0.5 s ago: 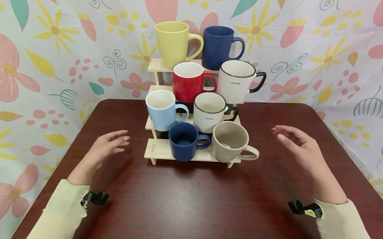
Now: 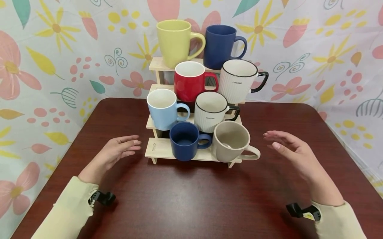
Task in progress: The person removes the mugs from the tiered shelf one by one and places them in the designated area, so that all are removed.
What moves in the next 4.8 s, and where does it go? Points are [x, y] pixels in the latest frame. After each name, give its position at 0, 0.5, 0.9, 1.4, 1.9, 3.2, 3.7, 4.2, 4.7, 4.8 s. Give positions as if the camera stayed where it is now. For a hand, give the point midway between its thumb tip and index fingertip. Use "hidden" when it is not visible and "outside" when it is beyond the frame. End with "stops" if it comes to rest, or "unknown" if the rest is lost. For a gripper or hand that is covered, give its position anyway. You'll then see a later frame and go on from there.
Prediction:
beige mug: [231, 141] [231, 141] [231, 141] [231, 141] [231, 141] [231, 141] [232, 141] [235, 145] [246, 142] [248, 142]
left hand: [144, 139] [149, 144] [151, 146] [154, 146] stops
right hand: [275, 140] [266, 145] [263, 149] [261, 150] [258, 153] [257, 157] [258, 158] [263, 159] [277, 157] [278, 156]

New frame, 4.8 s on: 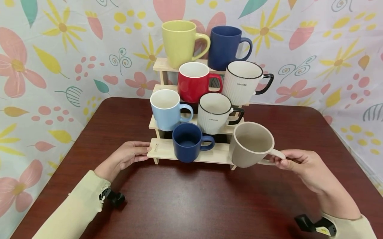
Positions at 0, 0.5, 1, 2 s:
beige mug: [251, 144] [269, 135] [286, 123] [302, 113]
right hand: [282, 160] [302, 149] [317, 138] [331, 124]

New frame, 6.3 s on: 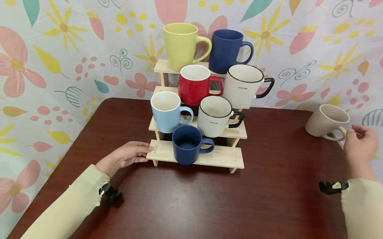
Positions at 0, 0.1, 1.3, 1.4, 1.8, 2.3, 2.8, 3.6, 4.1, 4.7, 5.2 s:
small dark blue mug: [187, 145] [187, 145] [187, 145] [187, 145] [187, 145] [187, 145] [187, 145] [186, 146] [185, 148] [187, 149] [192, 153]
right hand: [357, 127] [354, 125] [238, 143] [233, 144] [224, 144] [218, 145] [213, 146] [214, 152] [212, 156] [214, 157] [221, 160]

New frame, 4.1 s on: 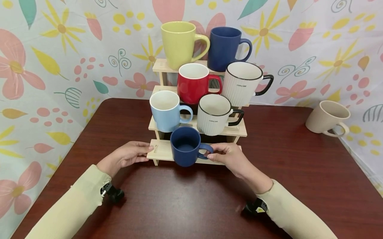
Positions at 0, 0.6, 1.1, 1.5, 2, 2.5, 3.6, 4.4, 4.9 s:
small dark blue mug: [185, 147] [187, 148] [192, 152] [204, 151] [226, 148] [246, 140] [279, 123] [290, 120] [294, 119]
right hand: [212, 154] [214, 156] [221, 158] [233, 157] [255, 154] [279, 148] [306, 135] [311, 130] [312, 126]

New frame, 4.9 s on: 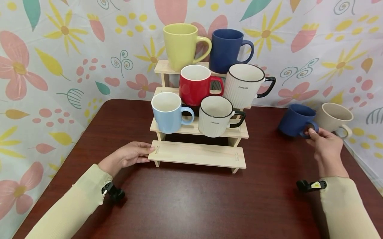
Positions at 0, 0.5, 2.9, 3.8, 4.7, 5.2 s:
small dark blue mug: [296, 121] [299, 120] [304, 119] stops
right hand: [315, 128] [315, 128] [321, 122] [258, 118] [245, 115] [245, 116]

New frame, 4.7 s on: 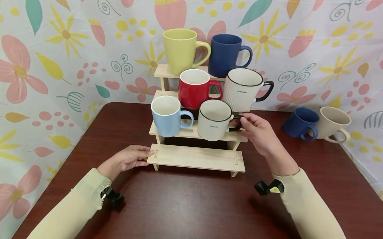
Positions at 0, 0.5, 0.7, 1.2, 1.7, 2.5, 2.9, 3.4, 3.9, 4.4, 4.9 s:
small white ribbed mug with black handle: [214, 120] [214, 120] [214, 121] [215, 123] [220, 122] [250, 128] [271, 127] [277, 126] stops
right hand: [243, 119] [244, 120] [244, 122] [244, 130] [247, 136] [283, 145] [301, 145] [301, 143] [294, 137] [291, 134] [292, 132]

